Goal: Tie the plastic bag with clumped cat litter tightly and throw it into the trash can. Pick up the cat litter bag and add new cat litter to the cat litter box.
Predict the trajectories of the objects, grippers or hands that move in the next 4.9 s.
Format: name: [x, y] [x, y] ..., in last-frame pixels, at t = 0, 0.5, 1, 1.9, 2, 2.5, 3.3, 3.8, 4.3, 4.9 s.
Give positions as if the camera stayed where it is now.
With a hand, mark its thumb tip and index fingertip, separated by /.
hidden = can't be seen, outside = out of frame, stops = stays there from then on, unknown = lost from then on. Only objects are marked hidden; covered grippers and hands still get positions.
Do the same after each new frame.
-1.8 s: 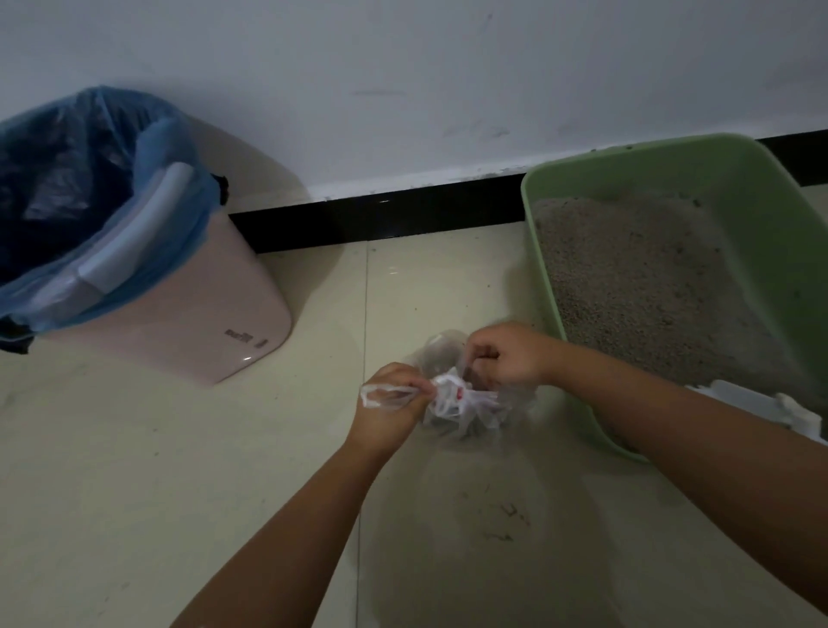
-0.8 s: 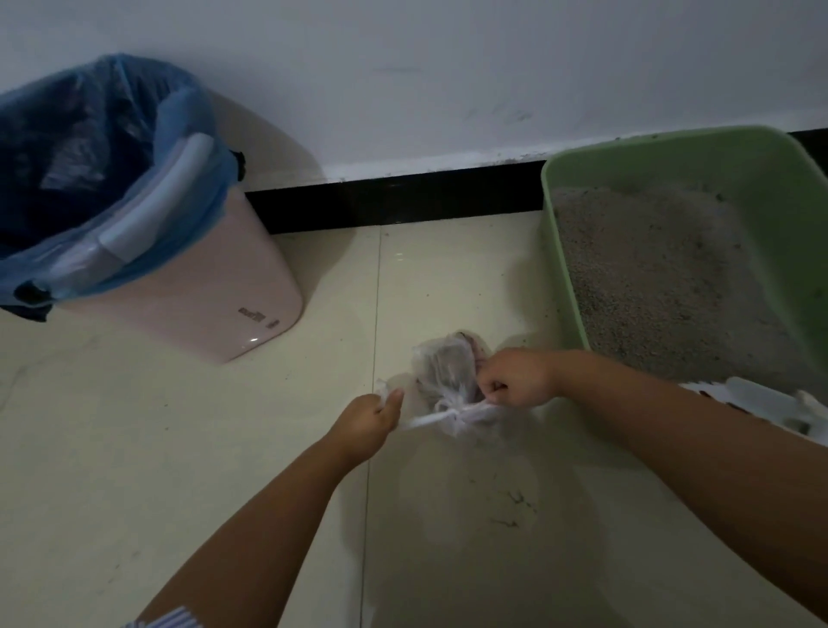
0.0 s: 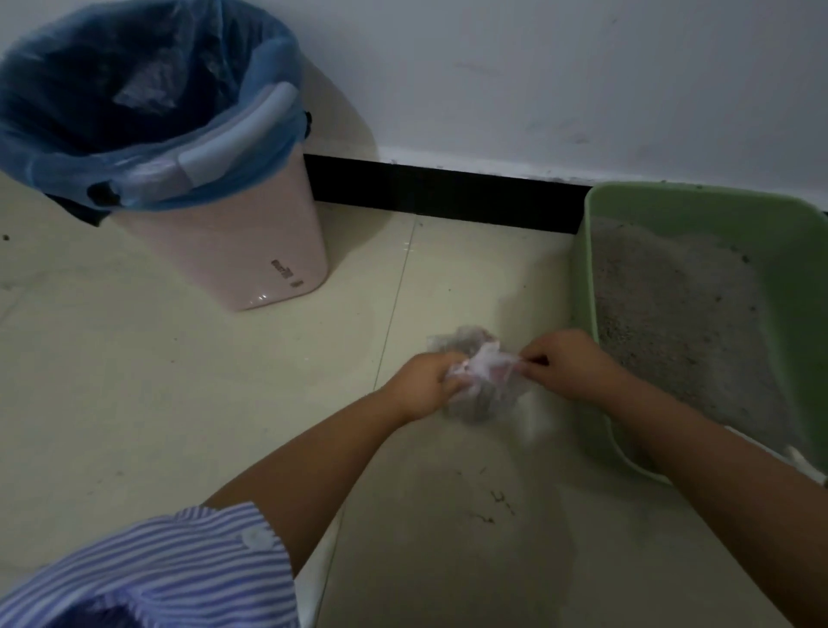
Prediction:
clear plastic bag of litter clumps: [479, 375] [404, 182] outside [55, 106] [55, 106] [55, 106] hidden hidden hidden hidden
left hand: [479, 371]/[469, 373] [385, 109]/[382, 143] outside [196, 125]/[205, 142] [202, 121]/[218, 142] outside unknown
right hand: [511, 359]/[534, 381] [428, 109]/[443, 151] outside [285, 131]/[281, 120] [290, 141]/[298, 124] outside unknown

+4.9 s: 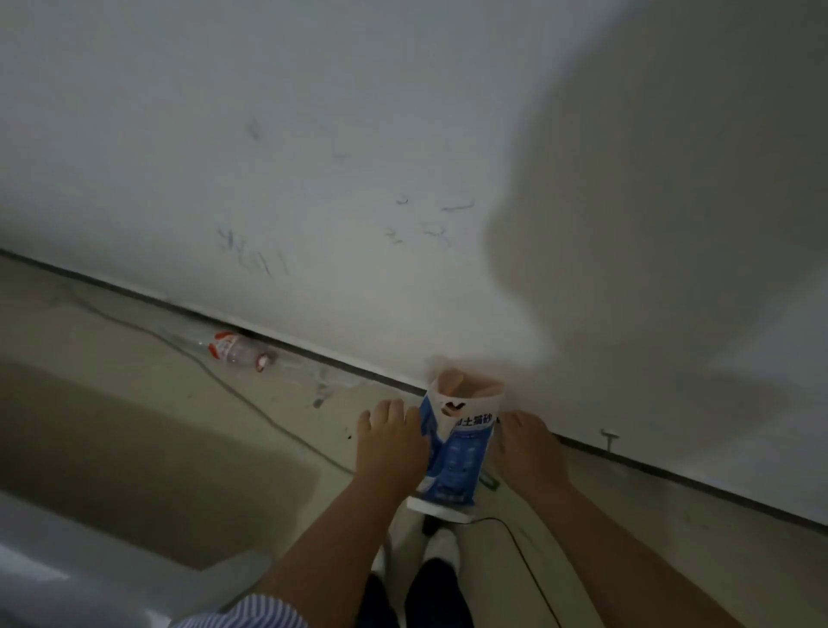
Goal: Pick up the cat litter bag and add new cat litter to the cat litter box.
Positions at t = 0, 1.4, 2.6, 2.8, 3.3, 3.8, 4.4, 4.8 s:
orange and blue cat litter bag: [457, 438] [459, 454] [443, 468] [443, 484] outside outside outside hidden
left hand: [426, 438]/[411, 420] [431, 423]/[441, 413] [414, 447]/[412, 445] [410, 465]/[413, 465] outside outside unknown
right hand: [496, 431]/[500, 425] [475, 447]/[467, 432] [489, 455]/[489, 455] [507, 509]/[501, 511] outside outside unknown

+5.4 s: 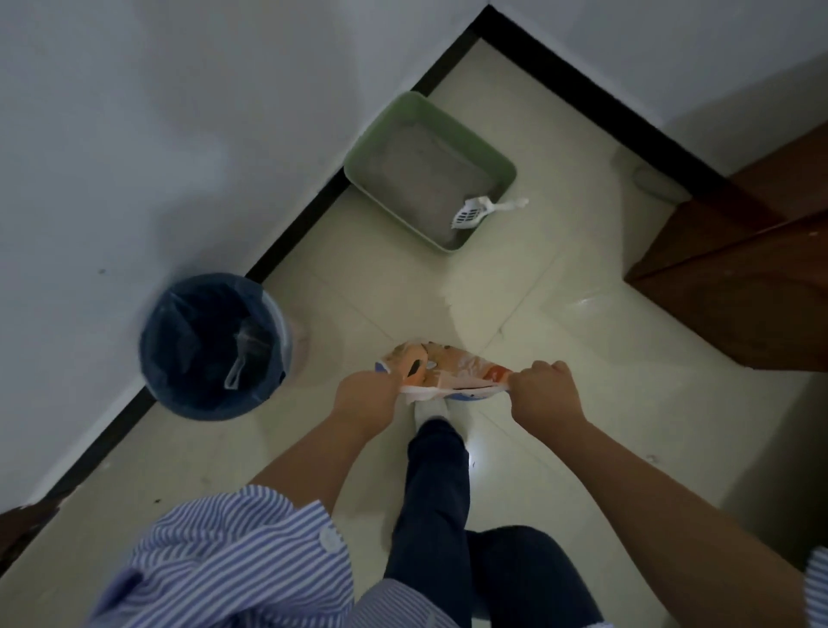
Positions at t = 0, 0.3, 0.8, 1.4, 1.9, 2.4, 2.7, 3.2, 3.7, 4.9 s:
orange and blue cat litter bag: [442, 370] [461, 312] [478, 295] [487, 275] [487, 276] [489, 288] [485, 285] [493, 283] [479, 284] [467, 282]
left hand: [385, 385]/[389, 372] [410, 334]/[415, 331] [443, 321]/[442, 315] [454, 289]/[453, 287] [445, 286]/[446, 281] [531, 342]/[509, 303] [497, 303]/[491, 303] [495, 278]/[497, 271] [499, 245]/[505, 254] [480, 289]/[480, 298]
right hand: [523, 383]/[513, 376] [533, 324]/[526, 322] [538, 294]/[535, 294] [546, 313]/[536, 294] [536, 267]/[532, 272] [548, 318]/[546, 328] [546, 308]/[545, 314] [522, 289]/[520, 283] [498, 301]/[515, 281] [512, 327]/[505, 330]

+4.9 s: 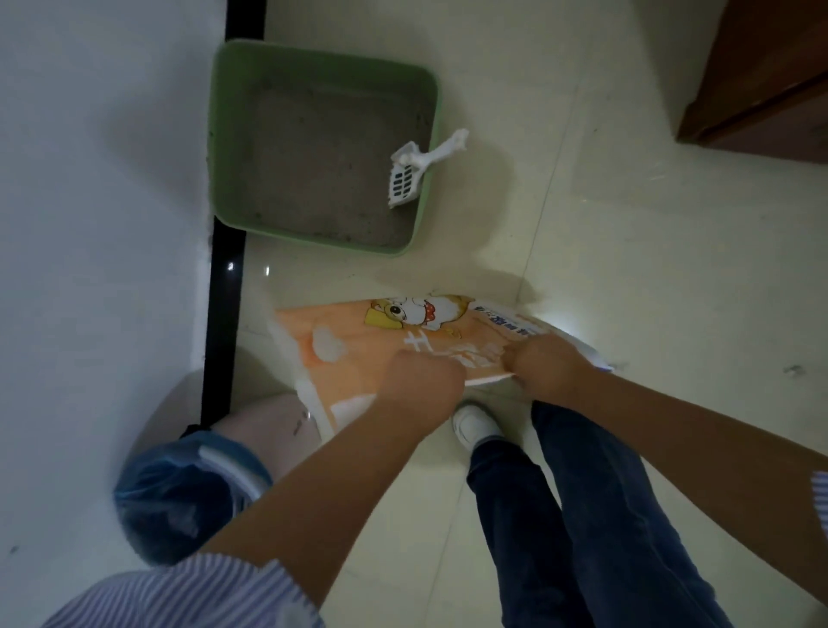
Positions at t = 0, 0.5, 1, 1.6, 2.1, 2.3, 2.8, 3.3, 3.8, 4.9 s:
orange and blue cat litter bag: [420, 339] [367, 284] [303, 219] [338, 200] [361, 161] [346, 145] [360, 148] [343, 138] [366, 145] [317, 109]
left hand: [435, 368]/[445, 367] [389, 444]/[422, 416] [103, 308]/[157, 285] [182, 277]/[207, 233] [225, 122]/[265, 112] [222, 111]/[259, 105] [271, 202]/[306, 188] [274, 146]/[309, 131] [292, 152]/[330, 135] [243, 117]/[275, 110]
right hand: [515, 368]/[509, 367] [570, 348]/[584, 315] [557, 312]/[563, 309] [551, 316]/[569, 291] [532, 282]/[544, 267] [517, 259]/[533, 252] [522, 252]/[538, 260] [483, 253]/[498, 252] [487, 267]/[505, 273] [445, 221]/[466, 227]

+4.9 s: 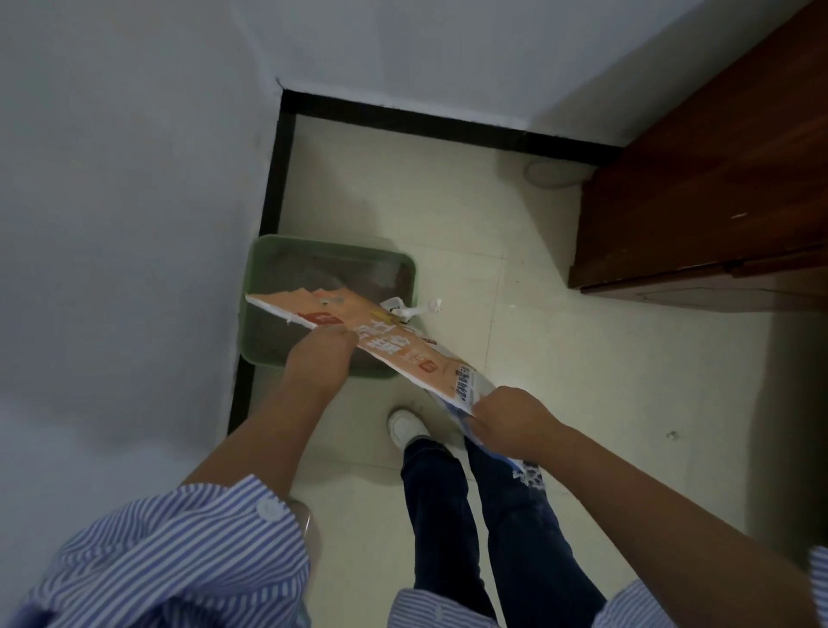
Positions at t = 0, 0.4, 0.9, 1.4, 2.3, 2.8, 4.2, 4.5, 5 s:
orange and blue cat litter bag: [386, 342] [416, 378] [377, 385] [358, 357] [408, 410] [382, 381] [397, 361] [376, 363] [441, 371]
left hand: [340, 344]/[351, 332] [368, 386]/[381, 373] [323, 381]/[335, 370] [313, 365]/[326, 350] [363, 411]/[377, 396] [304, 378]/[325, 360] [385, 389]/[379, 396] [319, 415]/[291, 344] [377, 338]/[368, 348]
right hand: [465, 407]/[470, 401] [499, 429]/[504, 421] [460, 435]/[466, 435] [442, 425]/[456, 426] [497, 470]/[506, 469] [475, 456]/[481, 455] [434, 378]/[431, 374] [441, 382]/[446, 376] [522, 395]/[538, 424]

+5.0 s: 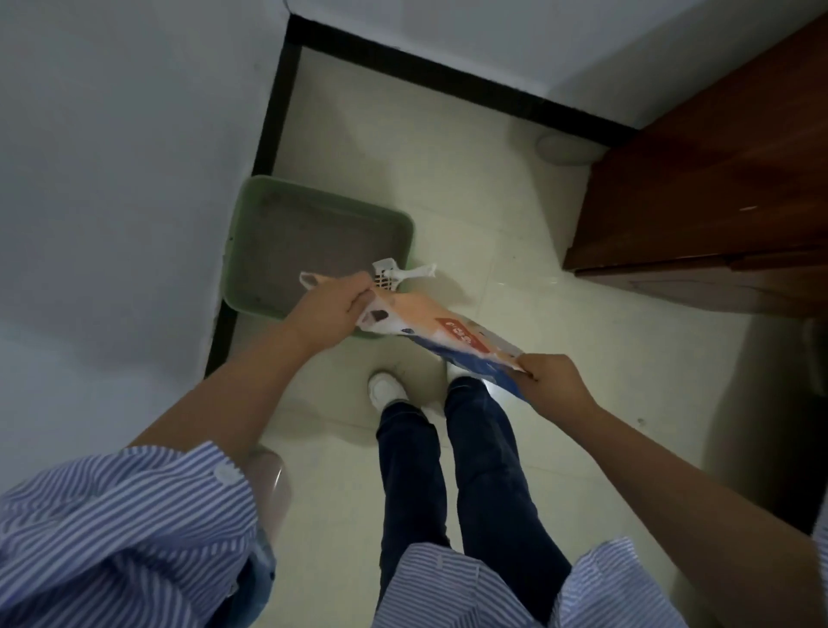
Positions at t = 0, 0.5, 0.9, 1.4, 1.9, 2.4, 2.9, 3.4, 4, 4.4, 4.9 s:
orange and blue cat litter bag: [433, 330] [466, 352] [464, 457] outside outside outside outside outside outside outside outside
left hand: [372, 289]/[361, 299] [452, 343]/[451, 357] [433, 471]/[429, 465] outside outside outside outside outside outside outside outside
right hand: [510, 363]/[523, 392] [509, 389]/[512, 388] [538, 427]/[544, 418] outside outside outside outside outside outside outside outside

